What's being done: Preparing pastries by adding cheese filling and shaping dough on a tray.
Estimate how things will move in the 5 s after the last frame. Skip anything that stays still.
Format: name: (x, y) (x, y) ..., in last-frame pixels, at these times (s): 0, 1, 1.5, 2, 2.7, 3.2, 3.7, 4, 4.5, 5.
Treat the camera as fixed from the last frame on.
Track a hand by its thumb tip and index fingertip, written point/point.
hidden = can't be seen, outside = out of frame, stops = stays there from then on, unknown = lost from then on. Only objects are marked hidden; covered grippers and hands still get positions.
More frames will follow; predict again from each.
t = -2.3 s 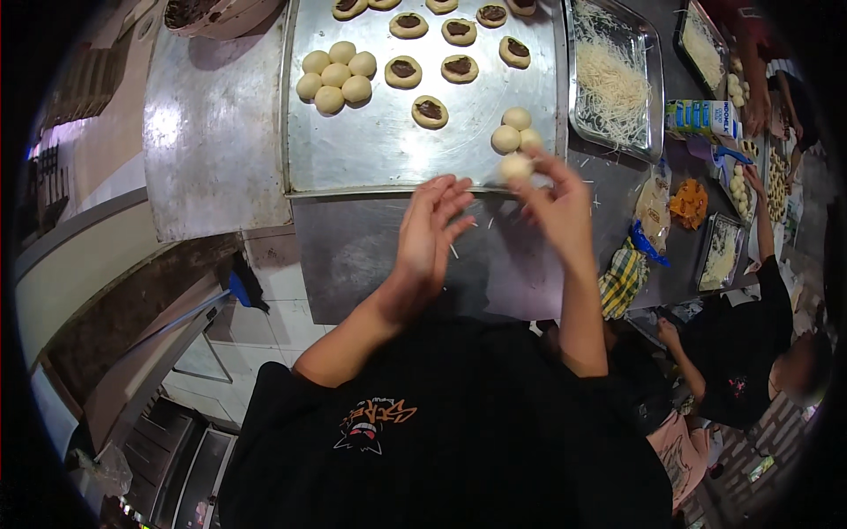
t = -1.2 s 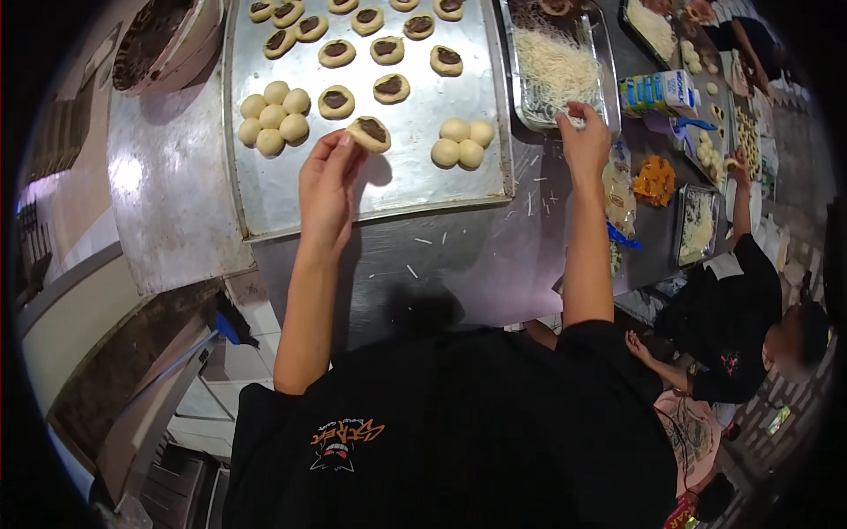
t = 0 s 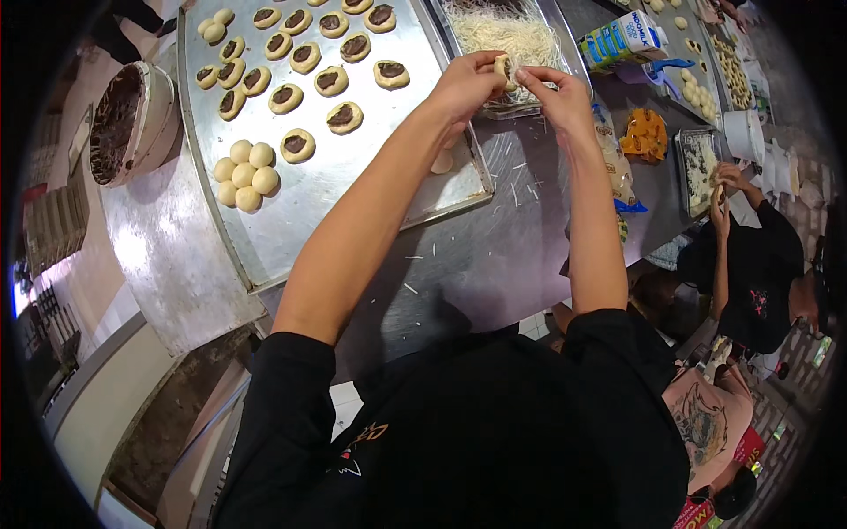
chocolate-filled dough piece: (506, 71) (438, 184) (387, 276) (359, 318) (371, 334) (379, 292) (424, 115) stops
chocolate-filled dough piece: (390, 73) (390, 73) (390, 73) (390, 73) (390, 73) (390, 73) (390, 73) (390, 73) (385, 73) (353, 189)
left hand: (506, 78)/(508, 64) (448, 167)/(467, 100) (376, 281)/(364, 237) (326, 274)/(360, 274) (325, 279)/(364, 275) (335, 260)/(377, 242) (308, 260)/(344, 237) (310, 259)/(345, 238) (313, 242)/(354, 223) (312, 203)/(356, 177)
right hand: (518, 70)/(521, 70) (462, 159)/(465, 148) (418, 286)/(407, 274) (387, 311)/(375, 298) (401, 327)/(391, 312) (395, 288)/(386, 270) (438, 105)/(435, 95) (428, 105)/(429, 97) (406, 69)/(407, 66) (410, 164)/(409, 140)

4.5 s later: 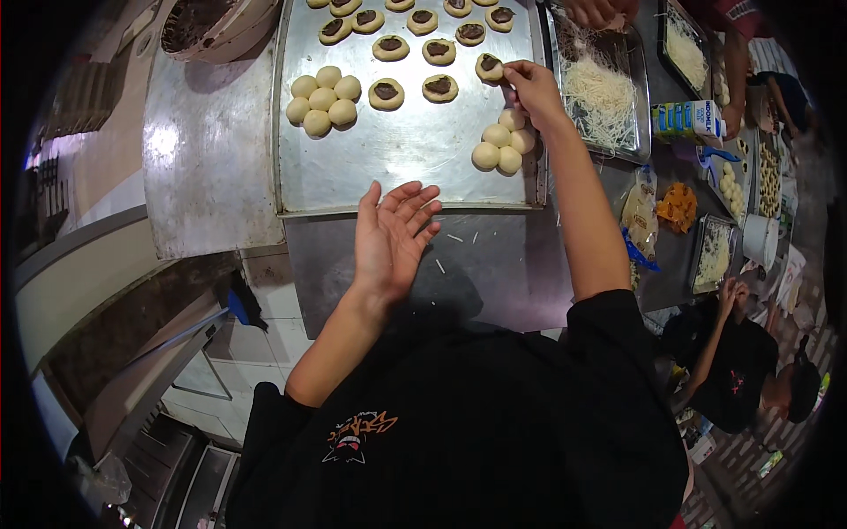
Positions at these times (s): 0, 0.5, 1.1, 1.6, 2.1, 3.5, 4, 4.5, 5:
chocolate-filled dough piece: (490, 67) (432, 153) (365, 172) (380, 176) (381, 185) (403, 181) (515, 148) (569, 113) (576, 114)
left hand: (375, 186)/(418, 185) (384, 151)/(433, 145) (324, 170)/(367, 157) (336, 171)/(380, 163) (341, 179)/(382, 172) (365, 168)/(405, 165) (482, 115)/(505, 129) (558, 84)/(565, 102) (571, 98)/(575, 105)
right hand: (505, 72)/(504, 70) (497, 151)/(501, 131) (600, 151)/(603, 143) (603, 153)/(607, 135) (586, 166)/(598, 175) (590, 129)/(592, 119) (577, 122)/(582, 112) (587, 114)/(590, 107) (585, 111)/(592, 98)

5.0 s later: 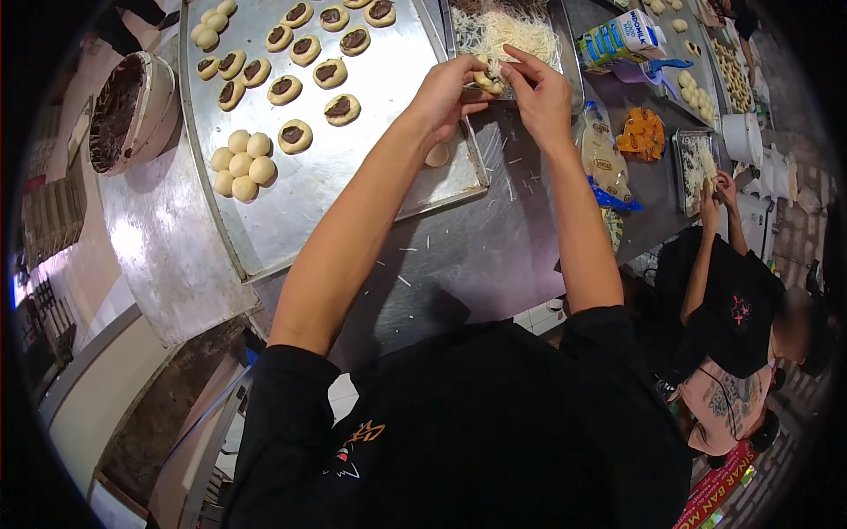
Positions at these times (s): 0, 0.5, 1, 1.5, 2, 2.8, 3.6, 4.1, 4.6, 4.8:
chocolate-filled dough piece: (488, 79) (496, 73) (466, 134) (385, 282) (385, 288) (391, 308) (386, 307) (383, 307) (408, 102) (410, 111)
left hand: (479, 64)/(490, 69) (508, 88)/(504, 56) (454, 136)/(456, 106) (391, 277)/(356, 200) (372, 300)/(357, 255) (382, 308)/(384, 264) (359, 265)/(395, 242) (348, 254)/(386, 242) (332, 257)/(372, 238) (324, 262)/(363, 244)
right hand: (500, 71)/(505, 55) (505, 71)/(504, 61) (479, 151)/(484, 125) (401, 285)/(395, 265) (413, 301)/(394, 281) (409, 316)/(400, 302) (395, 305)/(385, 293) (395, 306)/(382, 289) (413, 99)/(407, 84) (417, 106)/(403, 92)

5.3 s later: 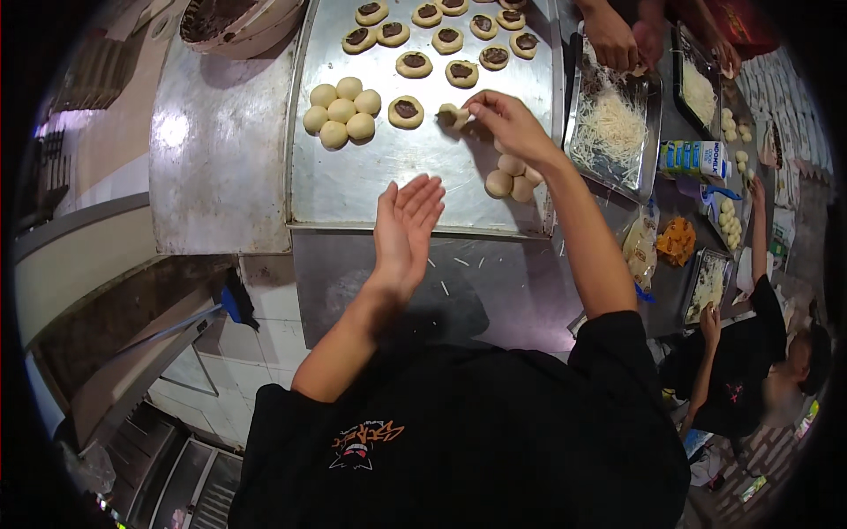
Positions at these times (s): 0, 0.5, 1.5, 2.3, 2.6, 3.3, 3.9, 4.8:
chocolate-filled dough piece: (453, 116) (501, 184) (597, 132) (610, 129) (602, 150) (504, 265) (462, 307) (437, 321)
left hand: (389, 181)/(428, 180) (460, 154)/(495, 162) (591, 109)/(594, 122) (597, 131)/(603, 112) (584, 147)/(616, 119) (476, 271)/(473, 223) (439, 290)/(455, 264) (413, 263)/(453, 254)
right hand: (468, 111)/(458, 106) (605, 135)/(621, 131) (613, 148)/(612, 143) (602, 150)/(610, 135) (600, 161)/(608, 147) (514, 290)/(522, 264) (477, 318)/(475, 292) (455, 312)/(449, 292)

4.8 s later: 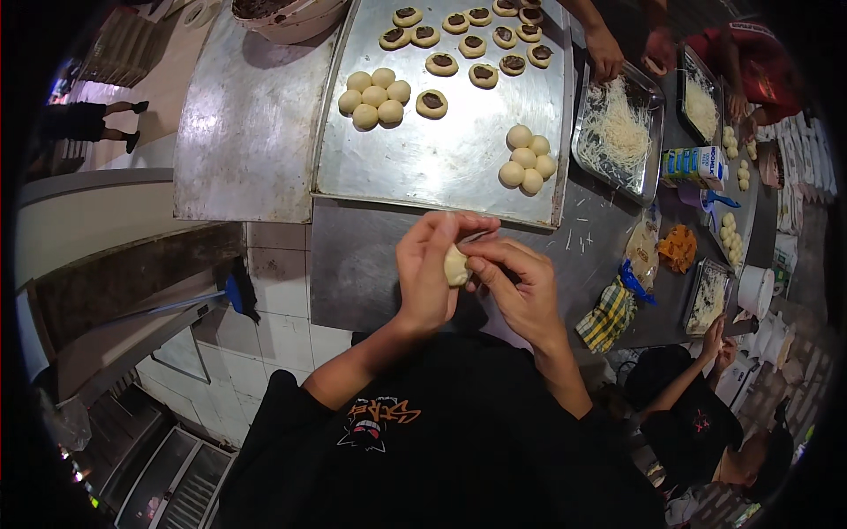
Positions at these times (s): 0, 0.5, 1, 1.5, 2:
chocolate-filled dough piece: (455, 266) (446, 263) (475, 199) (503, 155) hidden
left hand: (436, 217)/(471, 216) (426, 198)/(465, 205) (403, 207)/(429, 203) (388, 204)/(415, 203) (390, 184)/(420, 191)
right hand: (469, 272)/(465, 252) (468, 272)/(464, 247) (477, 208)/(474, 182) (511, 156)/(500, 143) (453, 104)/(456, 98)

